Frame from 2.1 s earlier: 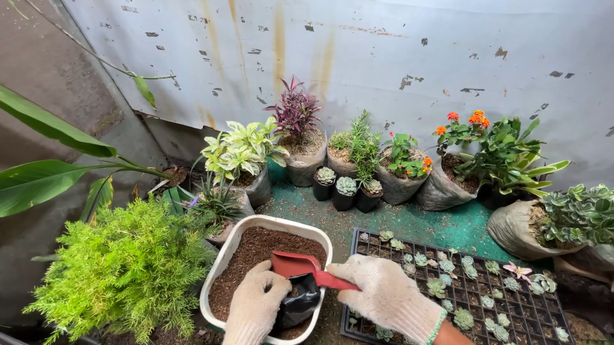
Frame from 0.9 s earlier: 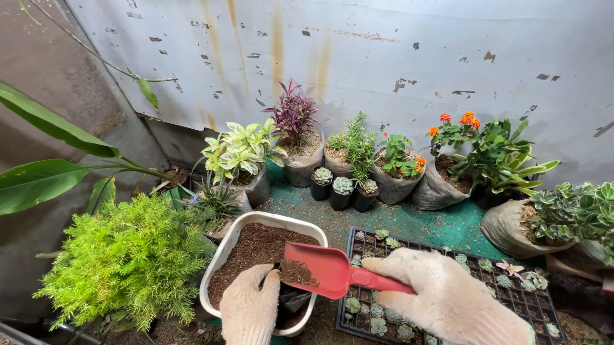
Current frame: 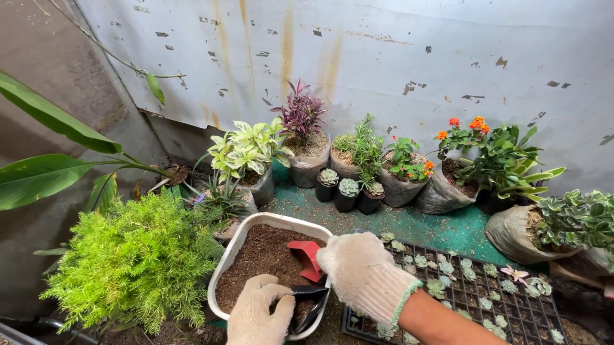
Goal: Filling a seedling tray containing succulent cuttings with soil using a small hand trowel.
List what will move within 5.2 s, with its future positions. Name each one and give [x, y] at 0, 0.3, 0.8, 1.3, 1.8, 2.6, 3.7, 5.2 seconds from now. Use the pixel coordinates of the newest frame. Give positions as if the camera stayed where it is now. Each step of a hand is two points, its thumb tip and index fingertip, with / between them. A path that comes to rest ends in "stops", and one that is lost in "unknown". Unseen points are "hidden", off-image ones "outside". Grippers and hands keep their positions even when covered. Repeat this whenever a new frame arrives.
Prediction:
red hand trowel: [313, 259] [316, 268] [314, 264] [337, 255] [334, 288] [315, 253] [320, 259] [320, 259]
small black plastic planting bag: [306, 308] [303, 301] [302, 295] [300, 288] [299, 304] [296, 295] [349, 318] outside
left hand: [288, 303]/[291, 305] [284, 293]/[288, 298] [286, 289]/[288, 294] [278, 278]/[279, 276] [280, 276]/[281, 273] [271, 291]/[274, 284] [310, 302]/[312, 289] outside/[379, 338]
right hand: [335, 269]/[339, 267] [350, 285]/[335, 266] [341, 299]/[337, 271] [380, 289]/[364, 263] [382, 303]/[365, 280] [319, 292]/[310, 277] [380, 329]/[375, 309] outside

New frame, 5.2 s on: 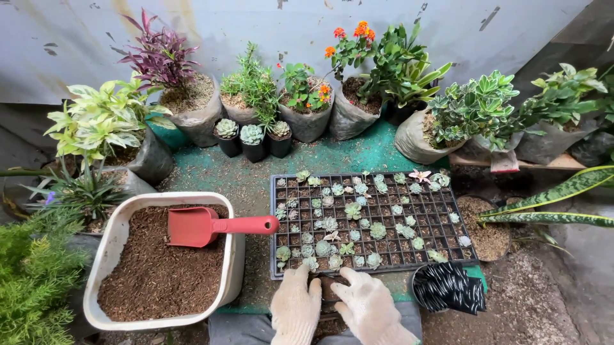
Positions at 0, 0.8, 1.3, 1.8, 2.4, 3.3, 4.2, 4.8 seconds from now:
red hand trowel: [213, 226] [213, 226] [213, 226] [192, 232] [206, 246] [217, 255] [272, 253] [379, 291]
left hand: [314, 283]/[306, 271] [315, 300]/[310, 275] [307, 282]/[304, 267] [154, 261]/[146, 242] [167, 259]/[165, 244] [139, 262]/[131, 242] [156, 264]/[140, 243] [312, 290]/[297, 273]
right hand: [339, 308]/[333, 285] [338, 288]/[338, 268] [328, 260]/[329, 243] [224, 231]/[230, 222] [226, 238]/[245, 245] [246, 285]/[243, 254] [300, 290]/[291, 256] [411, 323]/[404, 295]

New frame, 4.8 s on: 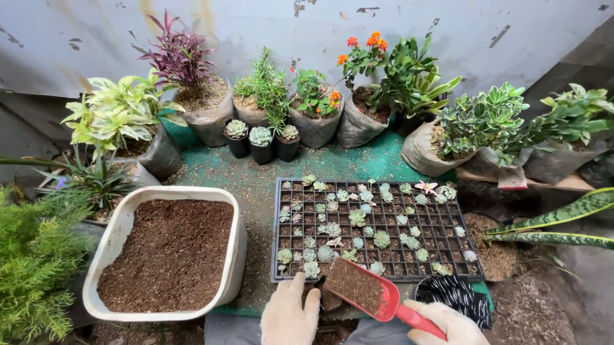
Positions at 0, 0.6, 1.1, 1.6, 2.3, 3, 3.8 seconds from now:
red hand trowel: [383, 300] [381, 306] [382, 311] [379, 309] [380, 296] [240, 258] [217, 266]
small black plastic planting bag: [328, 298] [326, 294] [326, 295] [329, 298] [333, 297] [323, 310] [323, 310]
left hand: [315, 294]/[300, 277] [317, 284]/[314, 276] [322, 272]/[321, 278] [322, 274]/[322, 274] [322, 274]/[321, 273] [165, 256]/[160, 232] [165, 253]/[162, 238]
right hand: [414, 335]/[407, 305] [422, 332]/[409, 307] [415, 337]/[409, 308] [416, 331]/[407, 300] [414, 330]/[409, 291] [262, 273]/[266, 259] [226, 297]/[228, 273]

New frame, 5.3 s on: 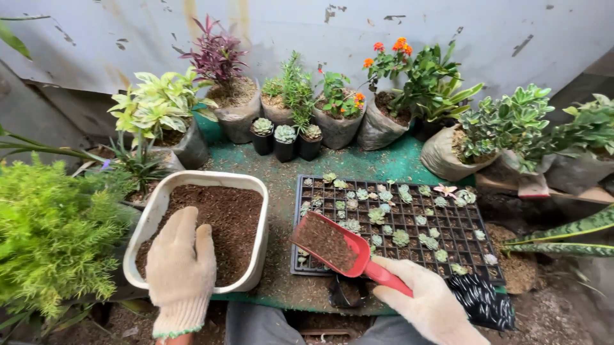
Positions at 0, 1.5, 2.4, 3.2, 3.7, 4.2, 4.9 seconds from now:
red hand trowel: [352, 257] [399, 283] [395, 280] [342, 238] [351, 237] [353, 225] [227, 252]
small black plastic planting bag: [347, 291] [346, 281] [347, 280] [343, 277] [348, 278] [346, 286] [346, 286]
left hand: [203, 229]/[193, 211] [333, 282]/[326, 263] [334, 283]/[329, 264] [333, 282]/[322, 264] [333, 279]/[329, 261] [300, 285]/[291, 257] [183, 224]/[178, 211]
right hand: [379, 295]/[372, 262] [438, 304]/[422, 273] [434, 302]/[416, 272] [355, 276]/[360, 267] [360, 277]/[364, 270] [366, 268]/[371, 238] [224, 219]/[239, 212]

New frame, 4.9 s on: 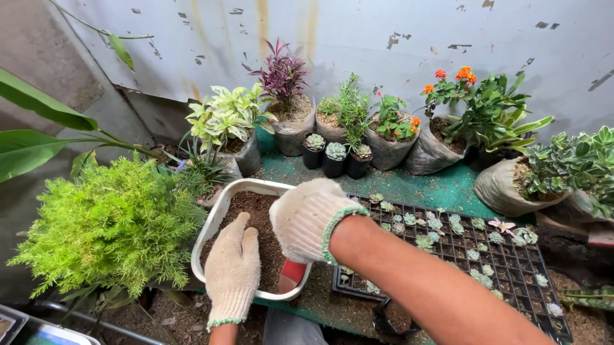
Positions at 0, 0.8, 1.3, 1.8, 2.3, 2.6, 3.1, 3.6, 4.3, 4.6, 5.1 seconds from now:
red hand trowel: [296, 266] [296, 266] [297, 259] [388, 285] [456, 343] [448, 334] [429, 299] [306, 239] [299, 222] [311, 224] [293, 249]
left hand: [250, 232]/[244, 218] [253, 235]/[249, 221] [241, 231]/[239, 214] [300, 270]/[288, 239] [377, 308]/[376, 288] [379, 305]/[377, 288] [362, 302]/[356, 269] [260, 229]/[249, 212] stops
right hand: [298, 234]/[311, 230] [319, 301]/[322, 264] [317, 303]/[317, 266] [420, 334]/[405, 297] outside outside/[473, 330] outside/[469, 302] [328, 228]/[353, 233] [316, 213]/[324, 216] [335, 233]/[334, 218] [313, 260]/[314, 245]

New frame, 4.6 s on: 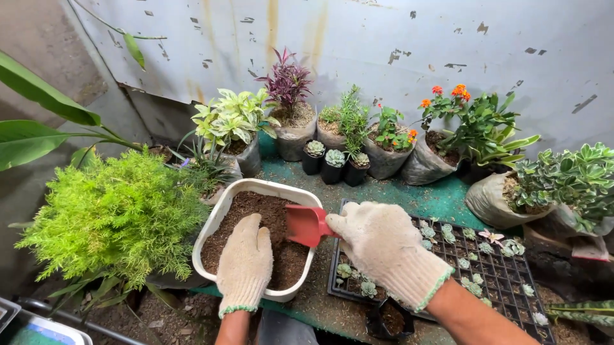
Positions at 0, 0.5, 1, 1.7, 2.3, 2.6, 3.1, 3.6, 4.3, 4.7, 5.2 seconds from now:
red hand trowel: [317, 226] [298, 251] [291, 262] [300, 245] [344, 263] [426, 313] outside [446, 344] [447, 341] [442, 336] [434, 334]
left hand: [263, 233]/[256, 217] [262, 230]/[255, 219] [265, 233]/[262, 217] [245, 228]/[243, 214] [265, 233]/[256, 215] [374, 303]/[372, 272] [378, 315]/[366, 294] [381, 298]/[380, 294] [385, 296]/[383, 295] [384, 299]/[382, 297] [379, 301]/[377, 294]
right hand: [340, 236]/[339, 222] [317, 262]/[319, 247] [313, 297]/[313, 269] [317, 286]/[321, 257] [365, 308]/[363, 274] outside/[447, 326] outside outside outside/[474, 341] outside/[462, 329] outside/[458, 332]

